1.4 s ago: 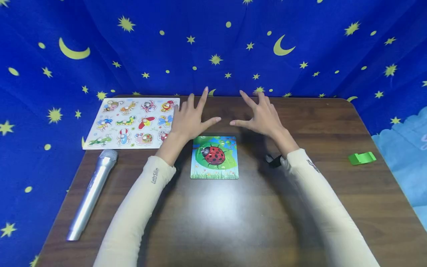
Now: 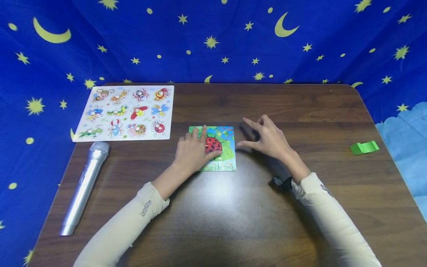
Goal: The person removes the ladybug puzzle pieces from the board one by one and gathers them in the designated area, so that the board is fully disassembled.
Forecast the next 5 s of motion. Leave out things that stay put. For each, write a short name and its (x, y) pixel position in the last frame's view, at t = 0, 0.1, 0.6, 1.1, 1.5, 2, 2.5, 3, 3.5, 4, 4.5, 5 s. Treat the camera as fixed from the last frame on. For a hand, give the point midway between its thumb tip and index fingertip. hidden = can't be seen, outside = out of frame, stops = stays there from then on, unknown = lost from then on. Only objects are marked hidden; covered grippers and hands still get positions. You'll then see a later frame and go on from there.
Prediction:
blue and green corner puzzle piece: (225, 135) (225, 135) (225, 135) (225, 135) (225, 135) (225, 135) (224, 135) (224, 136) (225, 134) (241, 132) (277, 135) (303, 133)
right hand: (240, 132) (238, 133) (226, 140) (225, 139) (226, 139) (225, 139) (224, 139) (225, 139) (225, 138) (243, 133) (279, 137) (305, 135)

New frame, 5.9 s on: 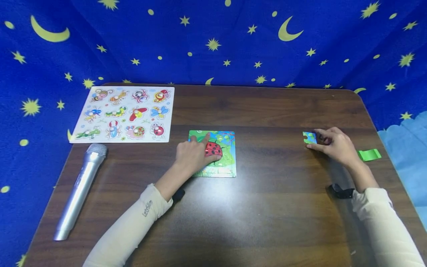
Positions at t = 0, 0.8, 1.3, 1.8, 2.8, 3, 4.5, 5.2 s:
blue, green and red edge puzzle piece: (213, 140) (213, 140) (213, 140) (213, 140) (211, 140) (211, 140) (210, 137) (230, 135)
left hand: (214, 145) (199, 145) stops
right hand: (311, 137) (245, 140) (216, 142) (213, 142) (211, 141) (211, 141) (210, 142) (231, 135)

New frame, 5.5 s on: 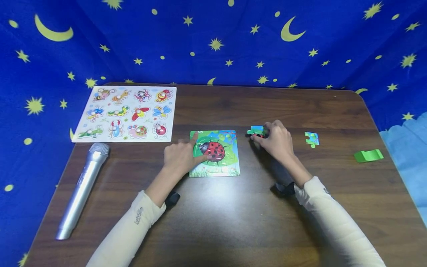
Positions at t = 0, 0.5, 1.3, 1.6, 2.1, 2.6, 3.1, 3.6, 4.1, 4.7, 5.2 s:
blue, green and red edge puzzle piece: (256, 132) (283, 133) stops
right hand: (257, 132) (284, 135) (284, 133) (283, 132) (276, 131) (237, 137) (206, 143) (202, 142) (203, 142) (203, 144) (201, 145)

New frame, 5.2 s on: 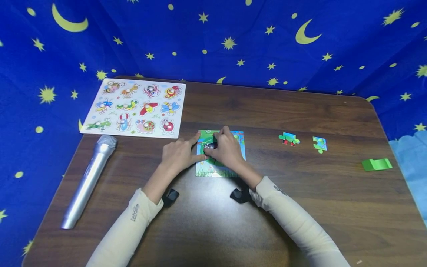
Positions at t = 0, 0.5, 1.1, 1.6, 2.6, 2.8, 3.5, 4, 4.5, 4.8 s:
green corner puzzle piece: (208, 139) (215, 137) (246, 134) (259, 133) stops
left hand: (202, 144) (203, 145) (203, 144) (203, 144) (203, 145) (203, 144) (217, 158) stops
right hand: (208, 143) (217, 139) (248, 134) (261, 134) (255, 137) (247, 144) (236, 155) stops

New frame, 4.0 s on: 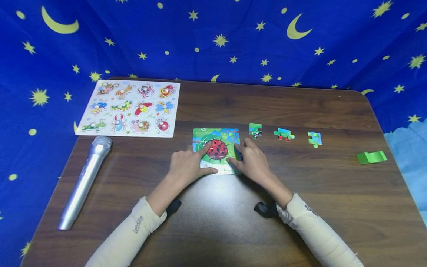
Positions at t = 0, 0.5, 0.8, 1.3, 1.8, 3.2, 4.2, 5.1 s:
red and light green puzzle piece: (229, 150) (228, 149) (228, 149) (229, 149) (229, 148) (297, 156) (317, 156) (316, 157)
right hand: (229, 152) (229, 151) (229, 151) (229, 150) (229, 150) (298, 156) (317, 156) (279, 149)

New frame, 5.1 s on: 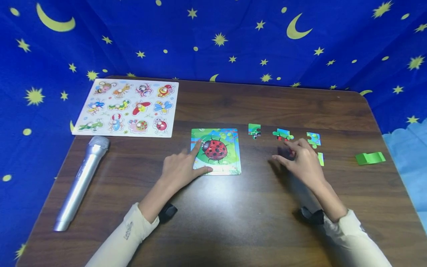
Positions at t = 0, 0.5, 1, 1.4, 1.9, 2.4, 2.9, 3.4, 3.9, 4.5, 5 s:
red black-spotted puzzle piece: (216, 151) (216, 151) (216, 151) (215, 151) (215, 150) (216, 150) (216, 150) (218, 150) (229, 153) (260, 154) (281, 155)
right hand: (278, 150) (223, 151) (212, 150) (212, 150) (213, 150) (213, 148) (214, 152) (214, 151) (228, 153) (259, 155) (281, 155)

